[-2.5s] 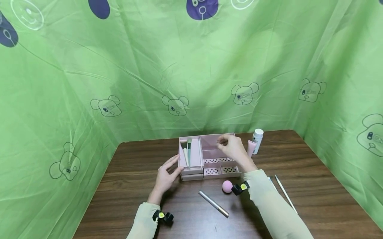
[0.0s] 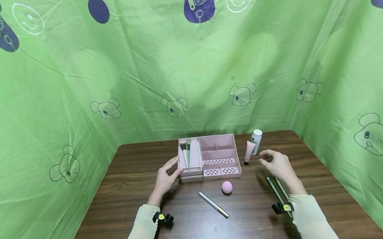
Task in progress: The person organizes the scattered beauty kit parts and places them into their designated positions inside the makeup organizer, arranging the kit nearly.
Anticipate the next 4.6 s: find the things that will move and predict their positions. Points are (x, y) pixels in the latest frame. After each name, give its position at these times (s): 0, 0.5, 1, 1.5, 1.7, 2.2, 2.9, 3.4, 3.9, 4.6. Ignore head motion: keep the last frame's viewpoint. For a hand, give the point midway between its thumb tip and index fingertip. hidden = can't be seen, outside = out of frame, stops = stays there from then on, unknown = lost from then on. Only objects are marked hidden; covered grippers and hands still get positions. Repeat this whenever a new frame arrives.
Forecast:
slim white makeup brush with pale tip: (285, 195) (285, 195) (285, 195) (285, 195) (287, 195) (288, 195) (285, 190) (275, 182) (259, 174) (244, 167)
right hand: (261, 158) (270, 165) (278, 173) (278, 180) (280, 182) (280, 182) (277, 177) (268, 169) (253, 161) (238, 154)

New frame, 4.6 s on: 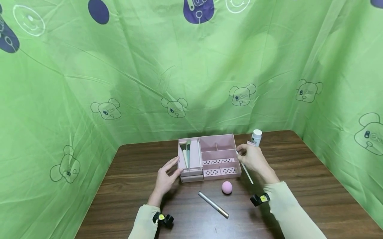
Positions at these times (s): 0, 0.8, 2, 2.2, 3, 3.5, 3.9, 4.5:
slim white makeup brush with pale tip: (244, 167) (230, 162) (211, 155) (209, 154) (204, 155) (202, 154) (200, 154) (197, 154)
right hand: (238, 154) (223, 149) (205, 143) (203, 142) (197, 141) (196, 141) stops

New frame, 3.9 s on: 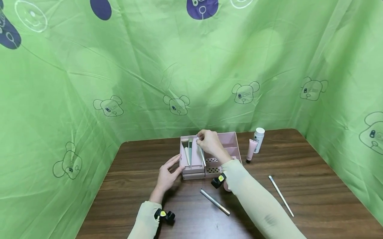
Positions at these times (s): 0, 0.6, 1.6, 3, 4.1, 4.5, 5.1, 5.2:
slim white makeup brush with pale tip: (202, 153) (199, 152) (196, 151) (193, 152) stops
right hand: (196, 139) (195, 139) (193, 139) (194, 140) (211, 148) (222, 150) (234, 152) (235, 153)

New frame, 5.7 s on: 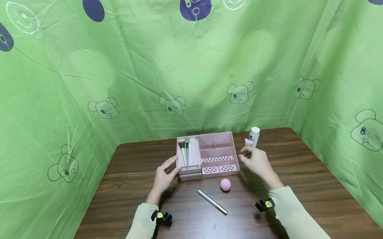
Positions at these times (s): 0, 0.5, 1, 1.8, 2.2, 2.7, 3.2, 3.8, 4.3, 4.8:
slim white makeup brush with dark tip: (277, 194) (277, 194) (277, 194) (277, 194) (277, 194) (278, 195) (277, 194) (271, 188) (265, 183) (258, 180)
right hand: (241, 155) (249, 159) (258, 163) (263, 172) (264, 178) (269, 181) (268, 180) (263, 174) (258, 169) (252, 166)

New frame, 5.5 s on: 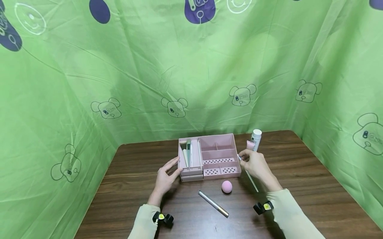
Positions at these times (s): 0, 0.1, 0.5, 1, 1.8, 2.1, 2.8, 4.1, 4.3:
slim white makeup brush with dark tip: (248, 173) (246, 172) (240, 167) (233, 164) (219, 158) (216, 155) (206, 153) (194, 154) (194, 153)
right hand: (241, 160) (240, 159) (234, 155) (227, 152) (213, 145) (208, 142) (199, 140) (194, 140) (194, 140)

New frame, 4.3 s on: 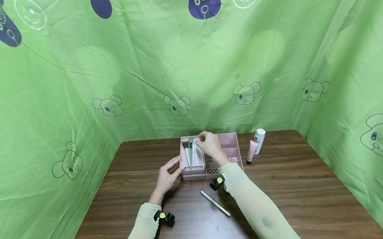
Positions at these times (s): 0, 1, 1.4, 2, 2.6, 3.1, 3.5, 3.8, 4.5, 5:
right hand: (197, 140) (201, 144) (207, 147) (212, 153) (216, 160) (218, 168) (222, 174) (221, 179) (220, 183) (217, 187)

